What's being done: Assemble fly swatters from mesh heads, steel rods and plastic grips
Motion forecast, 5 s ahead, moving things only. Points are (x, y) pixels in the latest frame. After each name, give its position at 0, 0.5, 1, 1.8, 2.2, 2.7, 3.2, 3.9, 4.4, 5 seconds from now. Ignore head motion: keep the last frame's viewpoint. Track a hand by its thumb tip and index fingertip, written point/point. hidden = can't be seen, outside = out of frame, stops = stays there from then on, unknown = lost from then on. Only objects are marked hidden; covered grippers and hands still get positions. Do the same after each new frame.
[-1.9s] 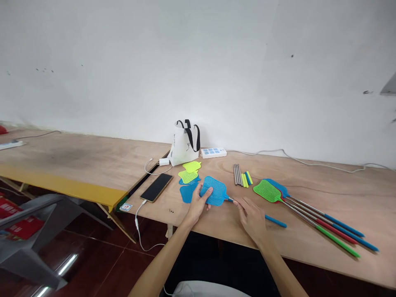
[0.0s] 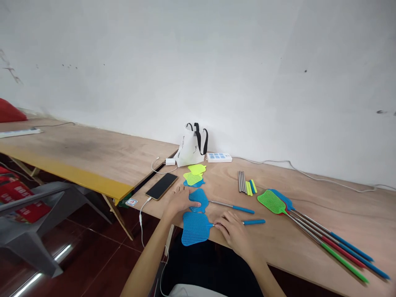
blue fly swatter with blue grip: (217, 224) (219, 218) (231, 216) stops
blue mesh swatter head: (198, 200) (194, 184) (202, 180) (203, 181) (208, 184) (223, 198) (223, 200) (221, 202) stops
steel rod with blue grip: (231, 205) (231, 205) (233, 203) (254, 212) (269, 218) (263, 224) (266, 227) stops
left hand: (201, 205)/(192, 192) (198, 186)/(193, 187) (204, 179)/(201, 182) (205, 178)/(202, 184) (209, 180)/(206, 186) (224, 191)/(219, 197) (225, 193)/(220, 198) (224, 199)/(216, 203) stops
right hand: (217, 223)/(214, 226) (219, 218)/(215, 219) (218, 194)/(218, 193) (227, 200)/(219, 195) (240, 199)/(235, 196) (246, 210)/(239, 207) (247, 210)/(238, 204) (243, 218)/(234, 213) stops

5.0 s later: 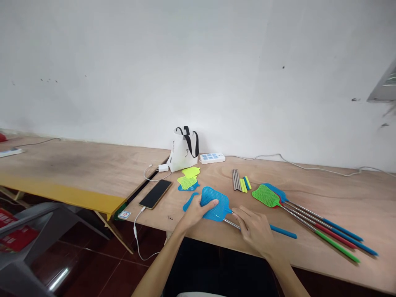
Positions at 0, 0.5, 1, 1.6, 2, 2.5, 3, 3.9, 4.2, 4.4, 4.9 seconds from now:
blue fly swatter with blue grip: (227, 221) (227, 221) (221, 218) (223, 213) (225, 211) stops
blue mesh swatter head: (215, 204) (200, 193) (205, 193) stops
steel rod with blue grip: (263, 224) (235, 210) (234, 209) (235, 205) stops
left hand: (217, 201)/(210, 206) (195, 185)/(192, 185) (206, 201)/(207, 195) (211, 209)/(208, 194) (209, 204)/(209, 196) (209, 204)/(208, 195) (209, 204)/(209, 195) (209, 204)/(209, 195) (209, 204)/(209, 196) (206, 200)/(209, 195) (207, 200)/(207, 195)
right hand: (237, 216)/(230, 213) (239, 213)/(238, 212) (231, 226)/(228, 214) (236, 214)/(233, 214) (247, 204)/(246, 208) (272, 228)/(269, 237) (277, 238)/(272, 241) (240, 219)/(242, 204) (250, 217)/(248, 205) (257, 216)/(258, 204) (257, 214)/(264, 216)

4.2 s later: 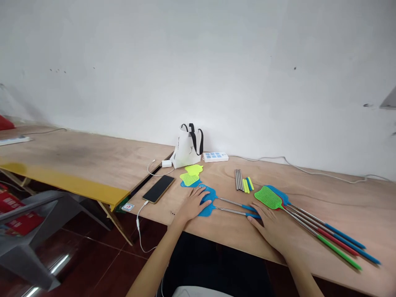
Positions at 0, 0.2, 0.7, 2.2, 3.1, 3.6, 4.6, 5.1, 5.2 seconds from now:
right hand: (251, 217)/(250, 205) (258, 216)/(260, 204) (259, 215)/(265, 217) (260, 213)/(260, 210) (261, 214)/(255, 209) stops

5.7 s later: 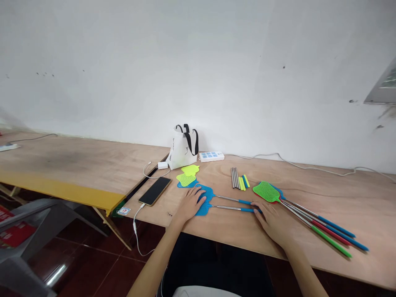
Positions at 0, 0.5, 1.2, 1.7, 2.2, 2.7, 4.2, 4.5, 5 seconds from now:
blue fly swatter with blue grip: (224, 207) (224, 207) (224, 207) (224, 207) (225, 210) (224, 215) (282, 210) stops
blue mesh swatter head: (204, 193) (204, 193) (204, 193) (204, 193) (206, 200) (202, 205) (258, 190) (264, 189) (262, 189)
steel rod with blue grip: (236, 200) (236, 200) (236, 200) (236, 200) (240, 208) (236, 214) (300, 216) (305, 218) (301, 217)
left hand: (205, 197)/(206, 192) (205, 198)/(206, 192) (205, 197)/(207, 193) (205, 198)/(206, 193) (206, 194)/(207, 196) (205, 195)/(205, 197) (202, 191)/(202, 196) (203, 192)/(203, 198) (204, 193)/(203, 200)
right hand: (257, 210)/(252, 206) (257, 210)/(251, 206) (257, 211)/(251, 206) (255, 211)/(251, 206) (248, 216)/(247, 209) (235, 218)/(234, 217) (288, 212)/(285, 210) (295, 212)/(293, 211) (292, 210)/(287, 203)

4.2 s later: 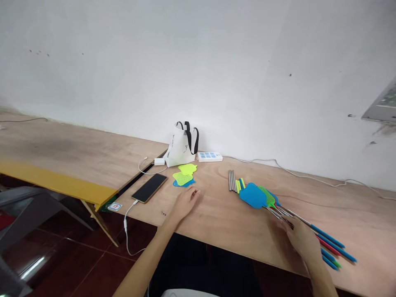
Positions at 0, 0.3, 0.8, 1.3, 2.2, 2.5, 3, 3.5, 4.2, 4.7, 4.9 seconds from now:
blue fly swatter with blue grip: (277, 216) (279, 217) (278, 216) (274, 215) (277, 216) (275, 219) (277, 218) (278, 216) (282, 216) (287, 227) (287, 227)
blue mesh swatter head: (254, 195) (260, 194) (258, 194) (254, 195) (257, 197) (256, 199) (257, 200) (258, 199) (261, 198) stops
steel rod with blue grip: (294, 224) (298, 226) (295, 225) (290, 224) (293, 226) (293, 227) (293, 225) (295, 226) (303, 231) (309, 237) (309, 237)
left hand: (199, 191)/(198, 197) (200, 192)/(199, 199) (200, 194)/(199, 201) (201, 194)/(199, 202) (201, 195)/(199, 202) (200, 195)/(198, 202) (201, 195)/(199, 202) (200, 195)/(198, 202) (202, 196)/(200, 203) stops
right hand: (282, 218)/(278, 217) (288, 219)/(286, 218) (287, 217)/(281, 210) (279, 220)/(275, 219) (283, 221)/(279, 221) (278, 224)/(275, 225) (283, 225)/(279, 221) (280, 222)/(275, 209) (286, 221)/(276, 210) (241, 217)/(238, 203) (240, 218)/(236, 206)

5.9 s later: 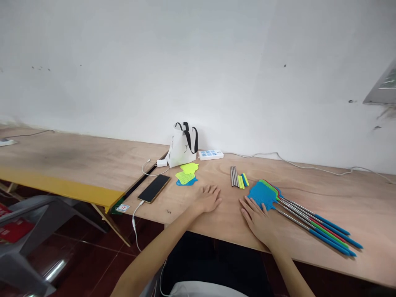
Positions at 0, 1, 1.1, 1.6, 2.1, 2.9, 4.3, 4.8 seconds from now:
short steel rod: (231, 177) (226, 175) (225, 175) (227, 176) (210, 195) (204, 200) stops
short steel rod: (233, 177) (231, 176) (230, 175) (230, 177) (215, 195) (208, 204) stops
yellow-green plastic grip: (240, 182) (240, 182) (240, 182) (240, 182) (240, 182) (238, 182) (221, 200) (221, 200)
yellow-green plastic grip: (243, 182) (243, 182) (243, 182) (243, 182) (243, 182) (241, 182) (226, 195) (223, 197)
left hand: (222, 200)/(221, 190) (233, 188)/(232, 184) (232, 186)/(232, 185) (232, 189)/(233, 182) (223, 214)/(216, 210) (207, 208)/(221, 202) (217, 205)/(224, 202) (217, 205)/(222, 202)
right hand: (244, 211)/(240, 201) (235, 193)/(238, 184) (234, 191)/(235, 183) (234, 193)/(231, 185) (233, 192)/(230, 183) (237, 194)/(233, 186) (228, 215)/(221, 206) (227, 217)/(219, 211)

